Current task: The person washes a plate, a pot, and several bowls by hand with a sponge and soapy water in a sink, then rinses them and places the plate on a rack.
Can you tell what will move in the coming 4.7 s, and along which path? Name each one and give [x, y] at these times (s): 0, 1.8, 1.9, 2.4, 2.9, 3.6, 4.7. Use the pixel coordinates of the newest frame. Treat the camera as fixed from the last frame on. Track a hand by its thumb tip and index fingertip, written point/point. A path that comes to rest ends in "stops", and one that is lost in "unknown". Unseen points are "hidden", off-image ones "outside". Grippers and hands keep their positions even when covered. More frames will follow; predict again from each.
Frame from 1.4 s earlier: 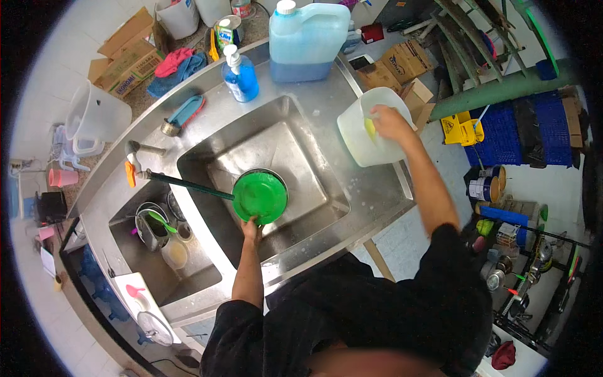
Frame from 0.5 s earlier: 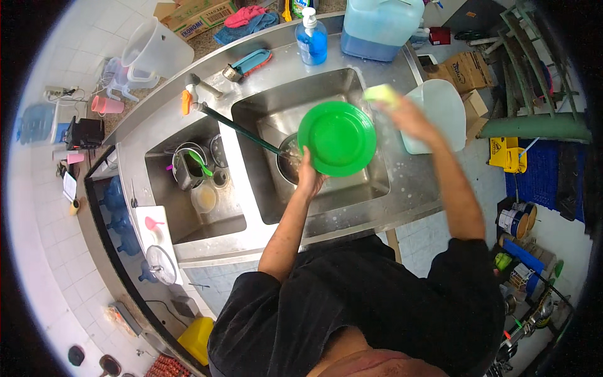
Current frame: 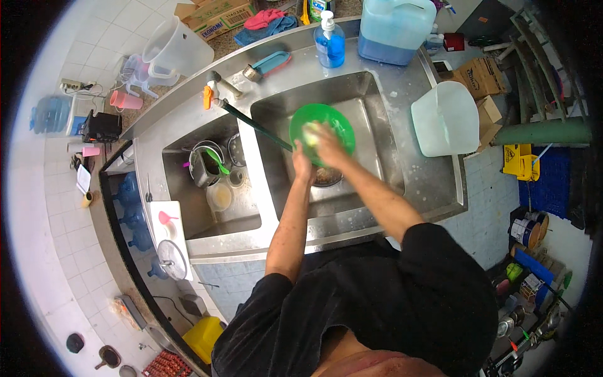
green plastic plate: [323, 134] [324, 157] [322, 162] [322, 152] [322, 151] [336, 165] [331, 150]
yellow sponge: [311, 134] [318, 119] [309, 121] [337, 138] [350, 142] [369, 145] [348, 128]
left hand: [294, 141]/[304, 134] [310, 139]/[311, 139] [308, 139]/[309, 139] [300, 142]/[310, 142] [301, 158]/[310, 152] [309, 169]/[299, 170] [312, 156]/[321, 155]
right hand: [317, 143]/[305, 130] [319, 136]/[319, 129] [315, 138]/[314, 129] [332, 141]/[332, 138] [356, 135]/[349, 139] [349, 153]/[350, 148] [354, 133]/[355, 123]

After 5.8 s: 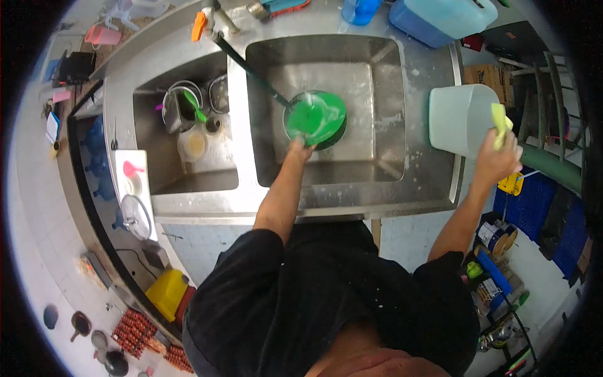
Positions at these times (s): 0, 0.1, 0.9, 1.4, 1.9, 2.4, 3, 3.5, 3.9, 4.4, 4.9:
green plastic plate: [317, 118] [315, 117] [303, 110] [315, 99] [315, 98] [309, 127] [329, 114] [333, 111] [322, 129] [304, 157] [370, 180]
yellow sponge: [499, 123] [486, 118] hidden hidden hidden hidden hidden hidden hidden hidden hidden
dark green tap hose: [253, 73] [253, 73] [253, 73] [253, 73] [253, 73] [253, 73] [261, 67] [249, 75] [241, 85] [249, 76] [252, 84]
left hand: [302, 131]/[304, 129] [303, 130]/[305, 128] [283, 115]/[292, 111] [297, 110]/[303, 107] [303, 113]/[296, 110] [290, 121]/[296, 122] [320, 90]/[318, 99] [320, 108]/[321, 110] [304, 121]/[299, 126] [301, 115]/[301, 118] [282, 109]/[281, 107]
right hand: [481, 124]/[492, 122] [489, 119]/[502, 119] [295, 116]/[297, 100] [292, 124]/[294, 110] [335, 93]/[337, 92] [315, 147]/[309, 135] [347, 108]/[334, 109] [343, 113]/[332, 108] [324, 150]/[321, 144] [326, 167]/[324, 160] [387, 199]/[388, 194]

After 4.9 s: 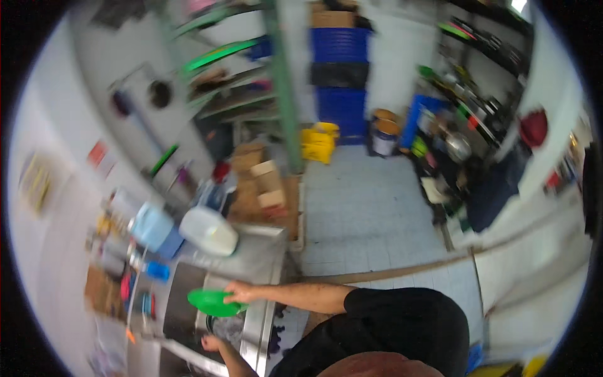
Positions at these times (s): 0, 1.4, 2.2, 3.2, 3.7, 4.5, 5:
green plastic plate: [216, 303] [464, 65] [465, 69] hidden hidden hidden hidden
left hand: [210, 335]/[210, 335] [364, 124]/[362, 123] [385, 134]/[381, 137] [417, 289]/[417, 295] [381, 329]/[379, 332] [387, 347]/[389, 347] outside
right hand: [231, 295]/[235, 293] [470, 71]/[470, 64] [469, 76]/[473, 74] [357, 163]/[357, 168] [267, 266]/[266, 265] [250, 328]/[250, 325] [230, 318]/[236, 315]

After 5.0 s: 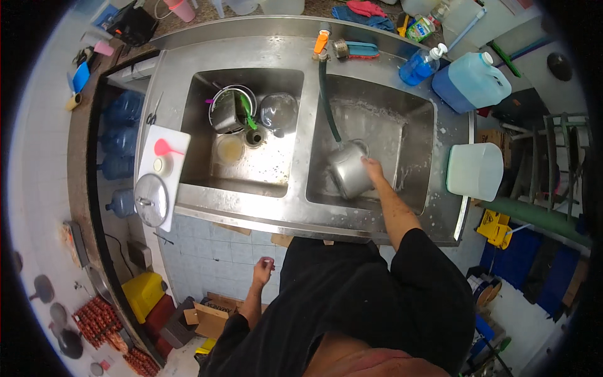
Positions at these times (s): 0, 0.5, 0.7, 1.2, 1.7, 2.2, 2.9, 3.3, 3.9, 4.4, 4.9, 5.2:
yellow sponge: hidden hidden hidden hidden hidden [466, 147] [370, 141] [373, 166] [380, 163] [371, 175] hidden hidden
metal pot: [350, 169] [353, 156] [351, 151] [366, 167] [365, 163] [365, 160] [372, 172] [359, 179] [359, 166] [382, 169] [386, 172] [384, 174]
left hand: [272, 260]/[272, 261] [326, 176]/[326, 176] [330, 170]/[329, 169] [338, 169]/[343, 150] [339, 168]/[333, 162] [345, 144]/[350, 153] [368, 143]/[364, 150] [372, 154]/[364, 158] [362, 197]/[352, 191] [362, 164]/[359, 160] [363, 168]/[366, 159] [365, 166]/[368, 160]
right hand: [361, 157]/[363, 160] [375, 160]/[363, 163] [367, 152]/[357, 156] [409, 153]/[402, 154] [456, 163]/[455, 161] [458, 154]/[460, 145] [367, 146]/[371, 144] [370, 169]/[372, 166] [371, 170]/[375, 167] [371, 179]/[375, 169] [382, 194]/[386, 190] [380, 192]/[378, 185]

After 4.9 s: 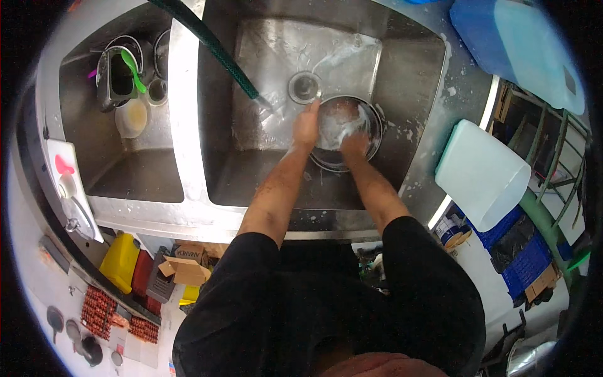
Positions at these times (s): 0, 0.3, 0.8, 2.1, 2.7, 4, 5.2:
yellow sponge: hidden hidden hidden hidden hidden [411, 97] [489, 180]
metal pot: [344, 133] [341, 136] [341, 136] [341, 135] [343, 138] [331, 167] [299, 115]
left hand: [311, 117]/[317, 103] [315, 114]/[321, 104] [322, 110]/[321, 103] [315, 106]/[316, 109] [313, 114]/[318, 107] [307, 129]/[301, 130] [229, 79]/[247, 74]
right hand: [341, 143]/[348, 136] [338, 142]/[336, 131] [322, 148]/[319, 136] [326, 108]/[320, 109] [359, 123]/[348, 112] [421, 119]/[419, 101] [341, 106]/[328, 110]

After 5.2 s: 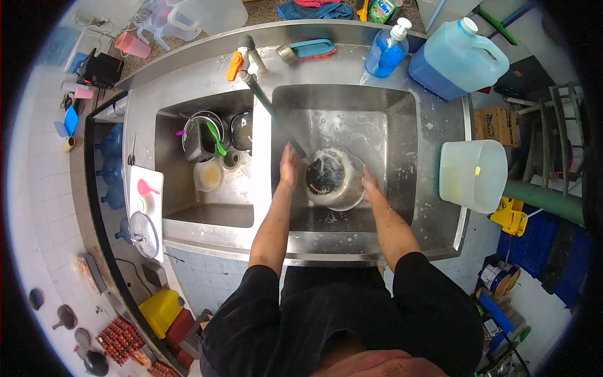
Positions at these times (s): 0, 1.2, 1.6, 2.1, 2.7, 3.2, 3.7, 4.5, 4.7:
metal pot: [335, 178] [348, 156] [354, 155] [349, 147] [352, 160] [349, 179] [342, 152] [355, 183] [364, 178]
dark green tap hose: [276, 117] [298, 118] [299, 121] [294, 123] [283, 114] [284, 123] [290, 120] [283, 122] [278, 124]
left hand: [285, 149]/[296, 147] [339, 148]/[334, 155] [341, 148]/[334, 156] [349, 152]/[351, 159] [320, 143]/[319, 147] [339, 153]/[342, 159] [346, 153]/[339, 160] [337, 153]/[333, 156] [333, 150]/[333, 154]
right hand: [365, 166]/[357, 173] [349, 149]/[344, 150] [332, 172]/[339, 155] [334, 164]/[334, 154] [364, 190]/[359, 184] [354, 193]/[355, 189] [349, 186]/[349, 181] [379, 163]/[379, 167] [398, 163]/[389, 165]

